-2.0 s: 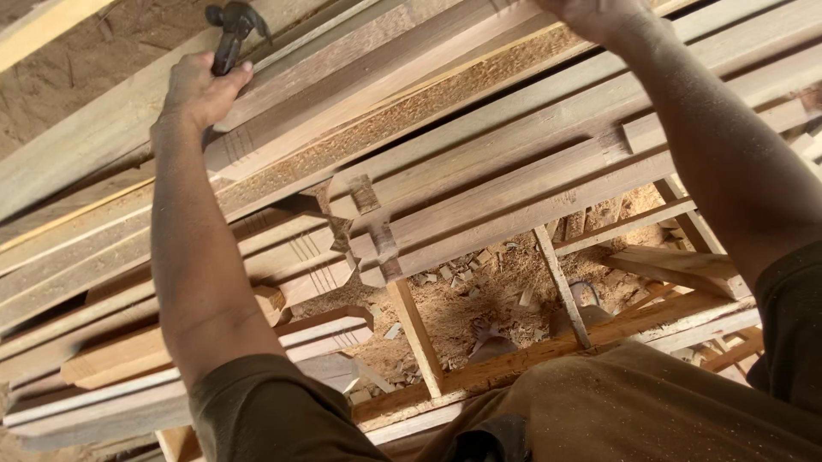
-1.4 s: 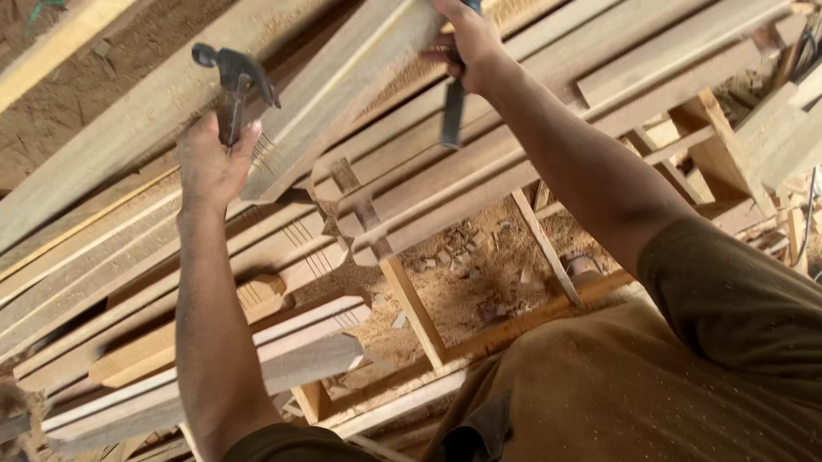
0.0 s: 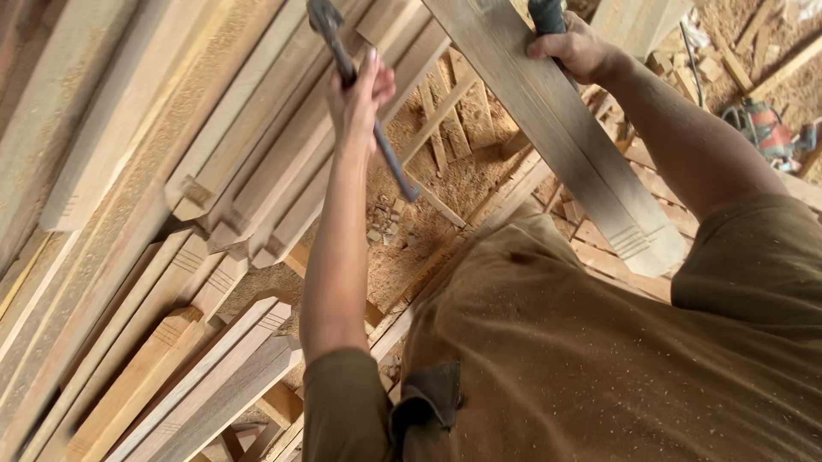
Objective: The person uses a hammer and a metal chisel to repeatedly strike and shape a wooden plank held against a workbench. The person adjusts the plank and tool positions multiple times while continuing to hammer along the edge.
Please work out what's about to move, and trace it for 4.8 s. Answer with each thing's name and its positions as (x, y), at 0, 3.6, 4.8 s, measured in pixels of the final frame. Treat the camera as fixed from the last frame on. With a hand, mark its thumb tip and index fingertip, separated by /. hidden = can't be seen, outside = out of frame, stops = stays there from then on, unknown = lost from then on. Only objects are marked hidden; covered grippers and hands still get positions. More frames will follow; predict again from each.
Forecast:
claw hammer with dark handle: (352, 83) (470, 171) (507, 82)
grey-brown notched wooden plank: (539, 103) (530, 146) (530, 146)
left hand: (373, 53)/(374, 68) (491, 174)/(474, 178) (523, 98)/(500, 106)

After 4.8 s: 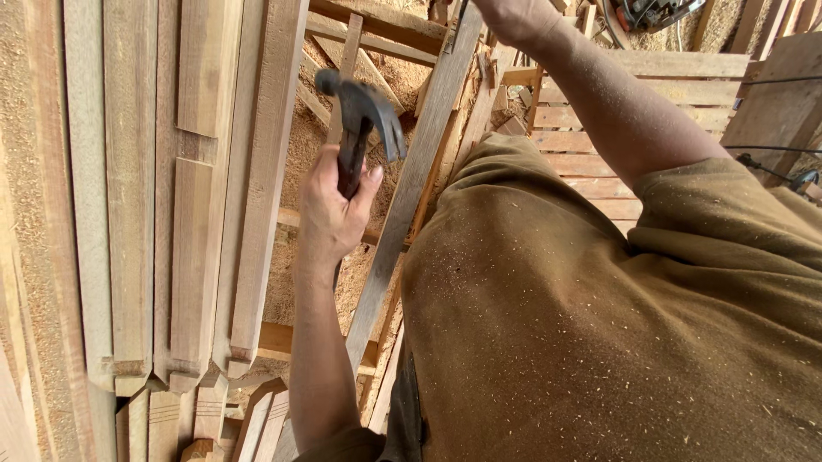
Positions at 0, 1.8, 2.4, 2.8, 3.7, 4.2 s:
claw hammer with dark handle: (352, 154) (393, 40) (395, 35) (407, 17) (431, 3) outside
left hand: (376, 167)/(359, 177) (430, 40)/(408, 11) (434, 31)/(413, 9) (440, 19)/outside (404, 47)/(384, 1) (415, 31)/(410, 3)

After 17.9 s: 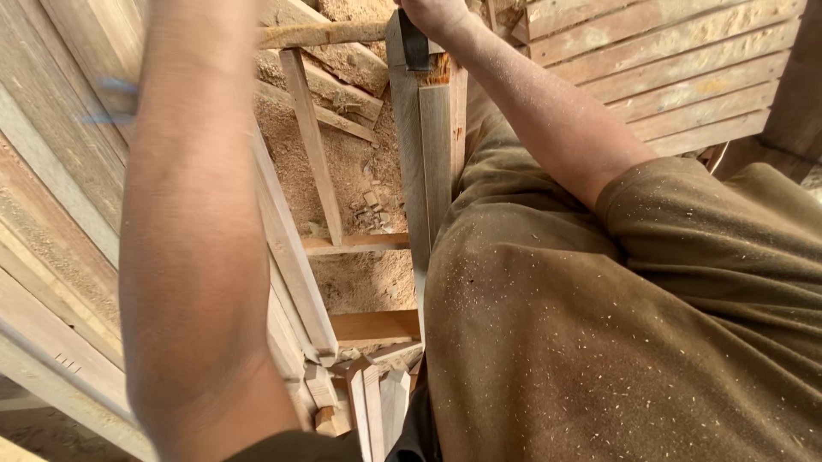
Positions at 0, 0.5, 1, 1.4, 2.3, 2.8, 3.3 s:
claw hammer with dark handle: hidden hidden hidden (306, 152) (381, 158) (369, 184) (341, 181)
metal chisel with dark handle: hidden hidden (419, 19) (414, 71) hidden hidden (421, 26)

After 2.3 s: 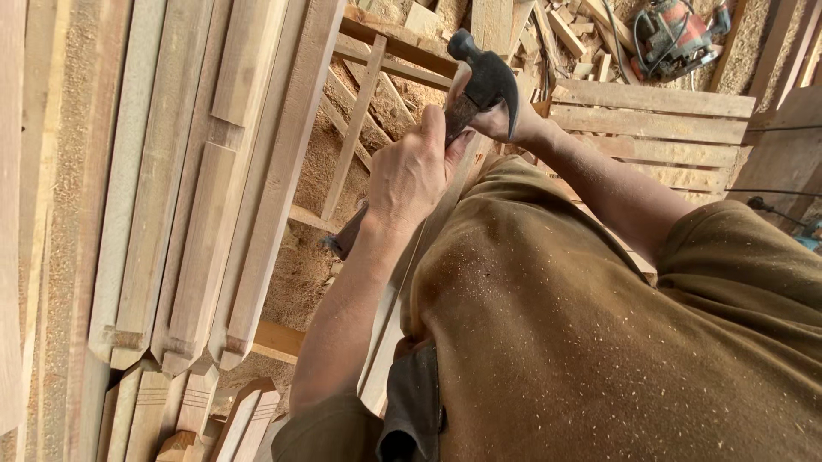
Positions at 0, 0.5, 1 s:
claw hammer with dark handle: (456, 118) (440, 129) (420, 116)
left hand: (466, 134)/(433, 123) (449, 141)/(423, 139) (420, 143)/(405, 135)
right hand: (458, 118)/(457, 95) (442, 125)/(444, 103) (477, 72)/(477, 72)

